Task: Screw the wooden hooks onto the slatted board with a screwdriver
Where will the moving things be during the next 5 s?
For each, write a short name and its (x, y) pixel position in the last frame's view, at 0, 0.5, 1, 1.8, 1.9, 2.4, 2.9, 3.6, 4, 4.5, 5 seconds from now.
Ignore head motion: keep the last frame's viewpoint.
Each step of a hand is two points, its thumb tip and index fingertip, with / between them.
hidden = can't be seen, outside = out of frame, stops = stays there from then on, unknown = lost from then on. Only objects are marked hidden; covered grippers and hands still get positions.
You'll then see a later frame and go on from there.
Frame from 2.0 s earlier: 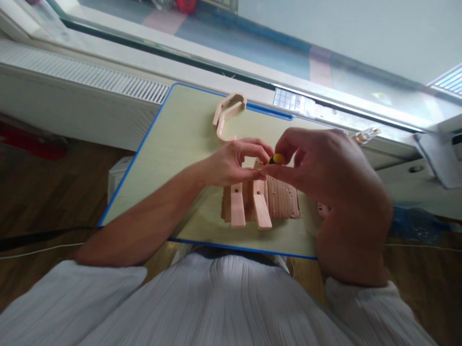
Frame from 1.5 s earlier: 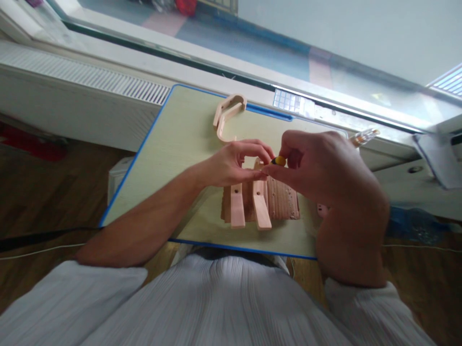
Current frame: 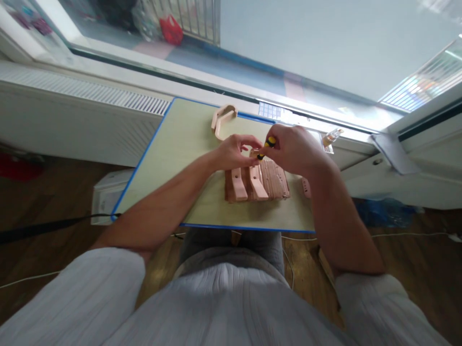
yellow and black screwdriver: (266, 147) (269, 149) (280, 155) (290, 174) (289, 173) (287, 172) (286, 176) (286, 178) (286, 176) (286, 168) (281, 162)
small metal screw: hidden hidden hidden hidden (203, 165) (244, 167) (256, 177) stops
left hand: (260, 163)/(263, 151) (248, 158)/(262, 153) (245, 150)/(258, 141) (200, 169)/(193, 166) (199, 165)/(193, 164) (248, 170)/(248, 161) (253, 178)/(259, 179) stops
right hand: (262, 149)/(269, 150) (257, 149)/(271, 154) (267, 160)/(277, 158) (279, 176)/(287, 175) (277, 176)/(286, 175) (279, 172)/(284, 173) (277, 177)/(282, 180) (277, 177)/(283, 179) (277, 176)/(282, 179) (274, 169)/(282, 171) (270, 165)/(280, 169)

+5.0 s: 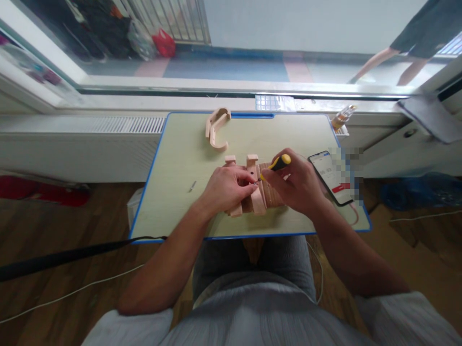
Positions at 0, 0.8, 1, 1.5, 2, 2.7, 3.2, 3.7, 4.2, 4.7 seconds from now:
yellow and black screwdriver: (276, 166) (261, 167) (261, 165) (266, 163) (264, 165) (262, 159) (261, 161) stops
right hand: (264, 171)/(276, 174) (251, 175)/(263, 177) (253, 175)/(264, 177) (256, 173)/(267, 174) (252, 172)/(267, 174) (247, 166)/(261, 162) (252, 163)/(259, 155) (246, 164)/(245, 152) (251, 165)/(254, 153) (249, 169)/(255, 157)

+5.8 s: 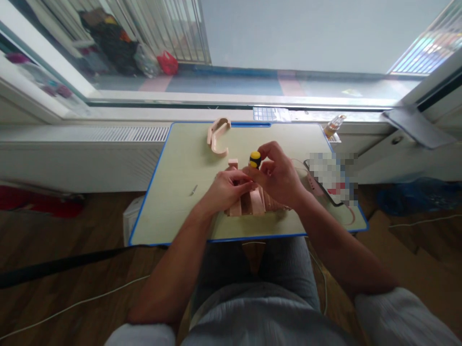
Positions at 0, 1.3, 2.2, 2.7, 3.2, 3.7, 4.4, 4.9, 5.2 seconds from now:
yellow and black screwdriver: (254, 162) (270, 164) (259, 162) (256, 164) (259, 163) (255, 162) (256, 163) (259, 163) (258, 167)
left hand: (260, 184)/(255, 187) (264, 181)/(263, 175) (266, 180)/(258, 180) (264, 180)/(255, 174) (261, 177)/(261, 173) (264, 184)/(253, 178) (258, 179)/(258, 174) (262, 183)/(255, 178) (262, 182)/(259, 173)
right hand: (244, 172)/(257, 159) (254, 169)/(263, 159) (246, 167)/(259, 156) (249, 170)/(254, 158) (258, 163)/(251, 152) (243, 167)/(255, 158) (249, 165)/(253, 157) (245, 168)/(257, 157) (260, 160)/(252, 155)

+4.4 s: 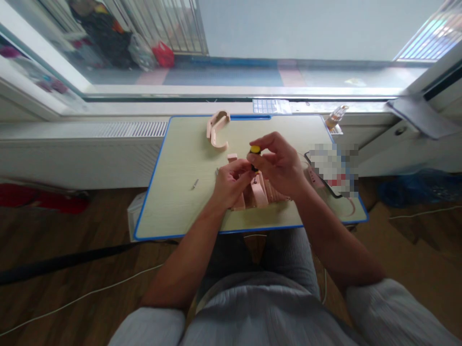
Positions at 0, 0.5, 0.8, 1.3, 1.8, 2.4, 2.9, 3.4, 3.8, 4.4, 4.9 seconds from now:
yellow and black screwdriver: (255, 156) (258, 156) (257, 159) (255, 160) (256, 156) (257, 152) (258, 153) (260, 153) (265, 156) (257, 154) (256, 150)
left hand: (258, 171)/(258, 167) (262, 176)/(254, 171) (262, 175)/(258, 166) (259, 174)/(257, 171) (259, 175)/(256, 171) (263, 174)/(256, 168) (263, 172)/(261, 168) (259, 175)/(258, 172) (260, 178)/(259, 174) (264, 177)/(252, 177) (264, 171)/(256, 170)
right hand: (248, 158)/(252, 149) (244, 161)/(256, 150) (259, 152)/(250, 147) (247, 161)/(249, 153) (241, 159)/(257, 151) (243, 152)/(258, 146) (253, 152)/(252, 141) (251, 153)/(259, 142) (256, 159)/(265, 148) (249, 157)/(258, 148) (243, 156)/(254, 144)

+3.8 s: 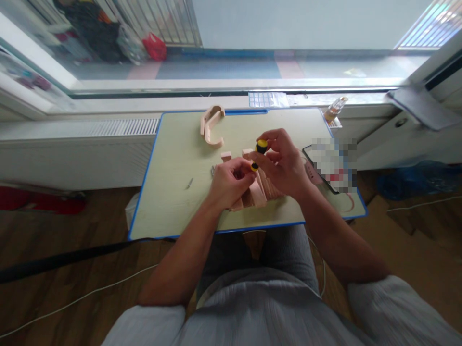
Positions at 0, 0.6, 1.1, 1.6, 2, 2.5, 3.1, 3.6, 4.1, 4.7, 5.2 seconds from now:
yellow and black screwdriver: (260, 153) (251, 151) (251, 147) (251, 147) (252, 145) (252, 144) (255, 148) stops
left hand: (256, 176)/(255, 172) (260, 175)/(248, 175) (259, 169)/(251, 168) (258, 168)/(251, 169) (254, 169)/(250, 169) (254, 167)/(253, 167) (257, 169)/(252, 166) (255, 168)/(255, 161) (258, 169)/(254, 164) stops
right hand: (251, 157)/(260, 144) (243, 155)/(252, 145) (237, 154)/(248, 140) (238, 150)/(254, 144) (234, 152)/(255, 144) (253, 151)/(244, 141) (243, 157)/(258, 147) (257, 145)/(248, 137) (245, 152)/(260, 145) (246, 153)/(251, 147) (249, 150)/(243, 135)

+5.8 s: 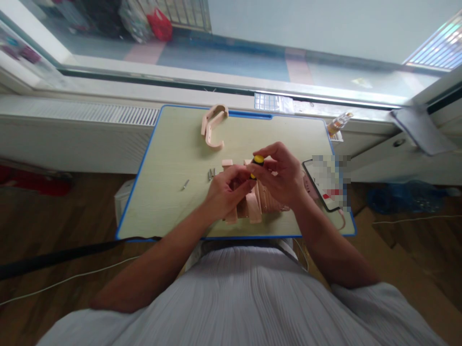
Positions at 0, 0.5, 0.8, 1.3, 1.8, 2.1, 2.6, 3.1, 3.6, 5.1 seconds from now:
right hand: (246, 170)/(257, 159) (252, 167)/(249, 150) (249, 166)/(253, 155) (242, 166)/(256, 156) (247, 166)/(251, 154) (240, 167)/(256, 159) (250, 164)/(245, 153) (239, 167)/(255, 158) (251, 163)/(246, 153) (240, 173)/(260, 163)

